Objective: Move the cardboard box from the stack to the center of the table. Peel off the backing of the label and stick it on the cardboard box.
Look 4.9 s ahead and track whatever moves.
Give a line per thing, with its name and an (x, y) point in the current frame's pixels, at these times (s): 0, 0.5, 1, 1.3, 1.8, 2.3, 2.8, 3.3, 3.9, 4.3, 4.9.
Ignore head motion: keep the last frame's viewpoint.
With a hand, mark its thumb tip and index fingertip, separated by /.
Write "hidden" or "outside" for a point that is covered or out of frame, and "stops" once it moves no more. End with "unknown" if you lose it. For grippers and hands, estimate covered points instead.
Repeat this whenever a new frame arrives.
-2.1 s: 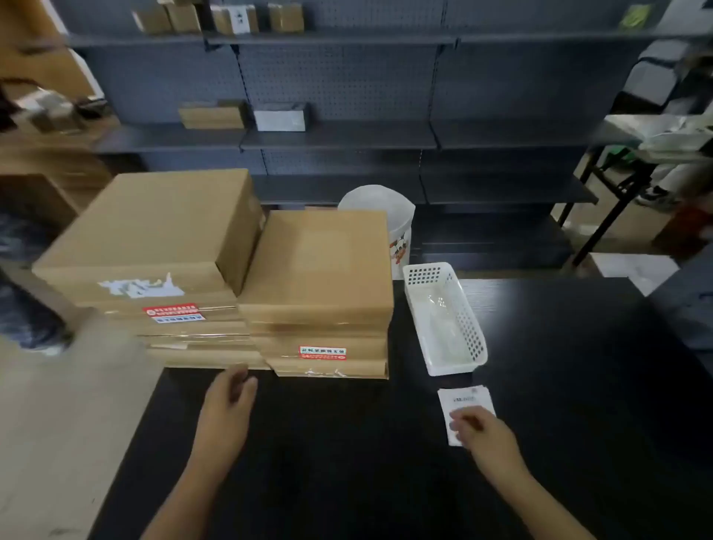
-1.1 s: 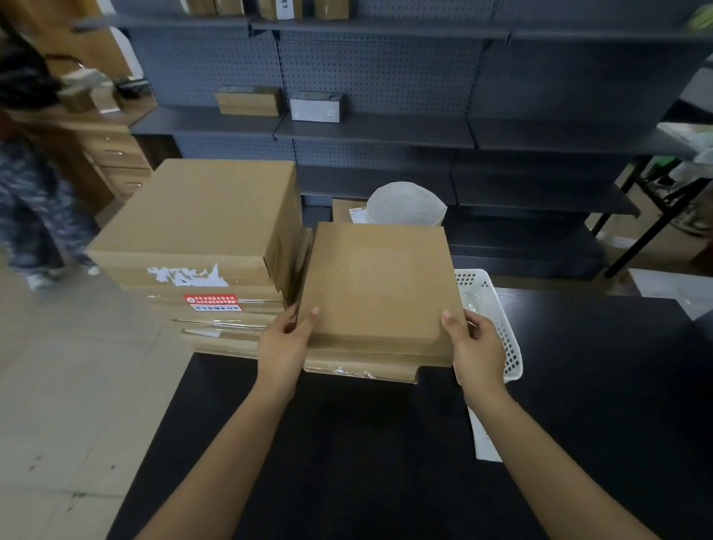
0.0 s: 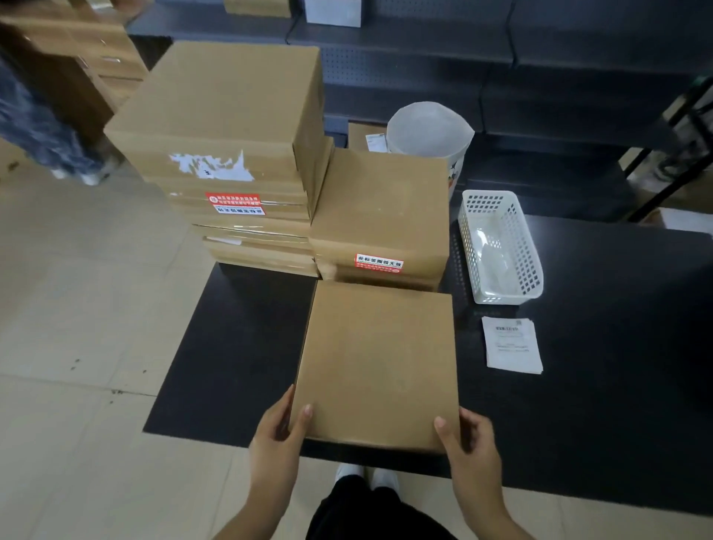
plain square cardboard box: (380, 364) (377, 371) (394, 350) stops
white printed shipping label: (513, 344) (513, 344) (513, 344) (513, 344) (515, 343) (520, 343) (558, 315) (513, 323) (324, 333) (317, 321) (330, 330)
left hand: (309, 404)/(297, 384) (316, 413)/(301, 395) (446, 354)/(446, 325) (513, 350)/(503, 327) (500, 347)/(485, 334) (493, 340)/(486, 338) (493, 336)/(491, 340) (537, 345)/(526, 319) (356, 369)/(368, 340) (343, 361)/(361, 331) (353, 365)/(373, 339)
right hand: (435, 421)/(452, 411) (435, 423)/(447, 412) (520, 377)/(529, 370) (551, 354)/(555, 346) (535, 357)/(543, 356) (544, 356)/(549, 357) (586, 333)/(590, 334) (541, 338)/(538, 336) (368, 361)/(351, 352) (363, 352)/(349, 350) (371, 361)/(356, 356)

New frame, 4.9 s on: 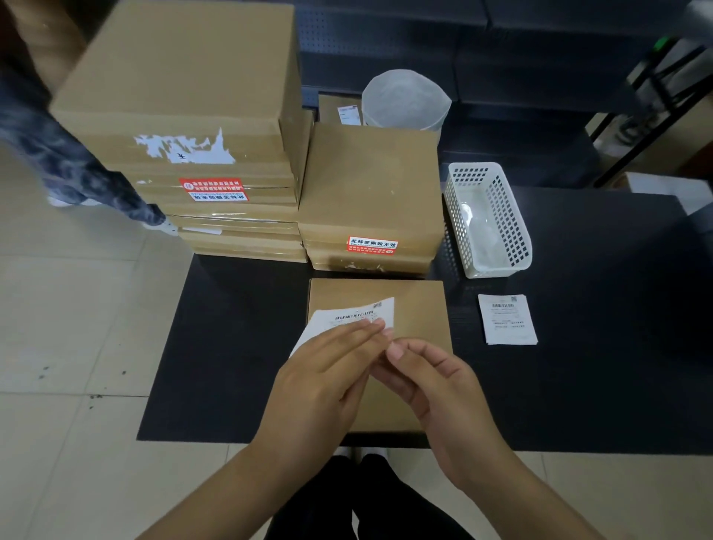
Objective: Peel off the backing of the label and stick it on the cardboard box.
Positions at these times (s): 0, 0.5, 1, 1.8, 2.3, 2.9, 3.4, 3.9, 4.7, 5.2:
white printed shipping label: (345, 323) (413, 328) (404, 313) (420, 319) (456, 317) (460, 334) (453, 346) (459, 353) (452, 357) (445, 358)
left hand: (373, 357)/(390, 328) (403, 351)/(407, 310) (422, 351)/(436, 317) (436, 342)/(443, 316) (430, 343)/(434, 326) (439, 354)/(439, 326) (447, 361)/(460, 331) (456, 366)/(467, 349) (449, 371)/(461, 354) (442, 372)/(459, 362)
right hand: (394, 352)/(374, 348) (407, 341)/(398, 348) (441, 351)/(419, 349) (437, 347)/(426, 355) (426, 349)/(424, 340) (434, 355)/(425, 355) (447, 343)/(447, 361) (460, 362)/(447, 367) (453, 365)/(443, 372) (439, 361)/(437, 373)

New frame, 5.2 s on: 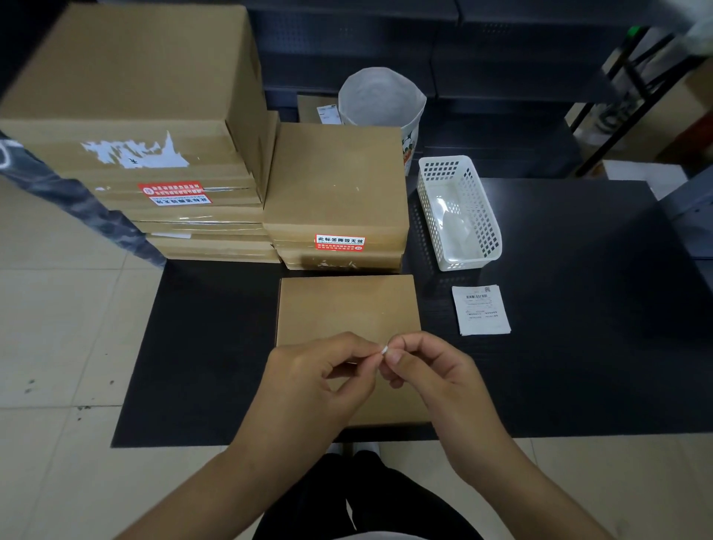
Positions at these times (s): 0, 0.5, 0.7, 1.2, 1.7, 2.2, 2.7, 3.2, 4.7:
white printed shipping label: (385, 350) (400, 330) (405, 328) (379, 340) (363, 335) (369, 277) (379, 235) (397, 243) (346, 335)
translucent label backing sheet: hidden hidden hidden hidden (379, 332) (431, 284) (470, 230) (462, 229) hidden
left hand: (382, 363)/(398, 352) (374, 364)/(379, 365) (372, 367)/(375, 369) (360, 338)/(370, 342) (344, 324)/(352, 328) (332, 272)/(336, 275) (373, 238)/(372, 239) (386, 260)/(388, 254) (317, 327)/(310, 339)
right hand: (383, 353)/(378, 364) (374, 364)/(372, 374) (373, 364)/(369, 375) (370, 348)/(373, 361) (391, 340)/(388, 346) (458, 277)/(463, 273) (483, 235)/(482, 239) (469, 228)/(474, 225) (365, 322)/(371, 330)

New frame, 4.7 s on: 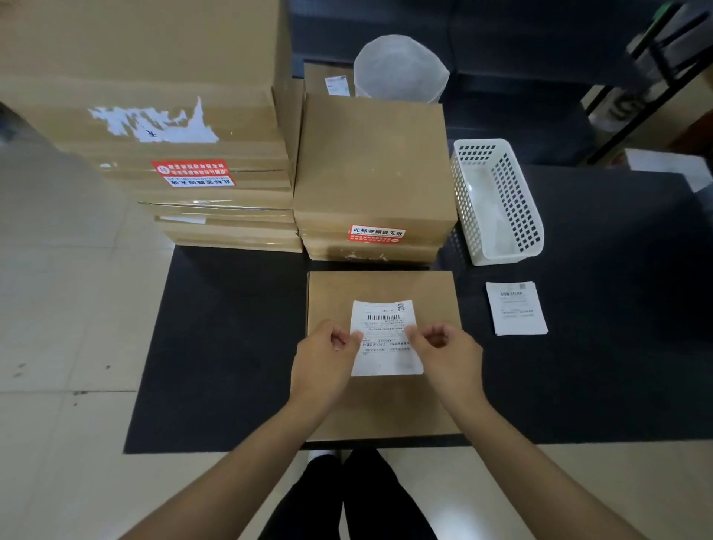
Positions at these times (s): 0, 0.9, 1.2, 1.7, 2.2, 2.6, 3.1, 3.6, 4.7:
left hand: (358, 330)/(350, 343) (359, 341)/(340, 341) (380, 356)/(375, 325) (386, 355)/(368, 317) (373, 349)/(360, 312) (384, 374)/(369, 335) (374, 388)/(365, 344) (366, 402)/(355, 363) (324, 335)/(311, 301)
right hand: (411, 326)/(417, 335) (408, 332)/(427, 339) (389, 349)/(391, 311) (382, 350)/(388, 312) (410, 343)/(426, 308) (398, 367)/(398, 331) (395, 378)/(399, 338) (423, 393)/(422, 357) (421, 341)/(430, 306)

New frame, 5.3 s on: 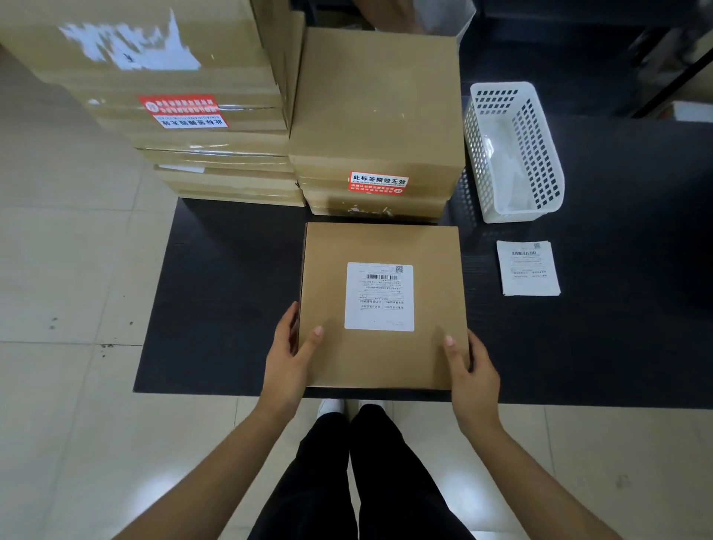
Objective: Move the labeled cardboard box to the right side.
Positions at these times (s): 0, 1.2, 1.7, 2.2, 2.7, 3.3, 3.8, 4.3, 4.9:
plain square cardboard box: (383, 304) (524, 359) outside outside outside outside (686, 161) (684, 159) (619, 149)
white printed shipping label: (380, 296) (522, 342) (708, 367) outside outside outside (684, 153) (682, 150) (617, 140)
left hand: (320, 326)/(297, 302) (440, 374)/(408, 337) (637, 410)/(583, 370) outside outside (705, 172)/(663, 164) (666, 168)/(624, 165) (664, 163)/(622, 159) (600, 154)/(563, 153)
right hand: (449, 337)/(457, 323) (603, 414)/(602, 396) outside outside outside outside outside outside (698, 157)/(686, 162)

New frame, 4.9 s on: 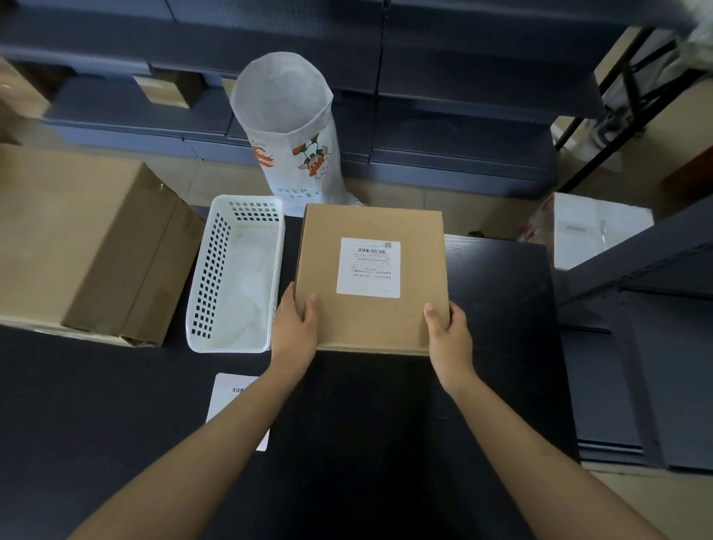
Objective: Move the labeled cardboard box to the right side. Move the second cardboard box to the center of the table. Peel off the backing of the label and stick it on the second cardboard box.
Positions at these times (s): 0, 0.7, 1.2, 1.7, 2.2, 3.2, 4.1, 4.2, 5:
square cardboard box with red and white sticker: (78, 239) (78, 239) (78, 239) (78, 239) (78, 239) (28, 266) outside outside outside
left hand: (313, 293)/(296, 281) (302, 301)/(286, 280) (172, 353)/(172, 330) outside outside outside outside outside outside
right hand: (429, 302)/(440, 299) (441, 311)/(463, 302) (337, 347)/(353, 314) (153, 390)/(179, 361) (45, 392)/(82, 362) (19, 329)/(62, 318) outside/(43, 523) outside/(45, 521) (134, 495)/(183, 468)

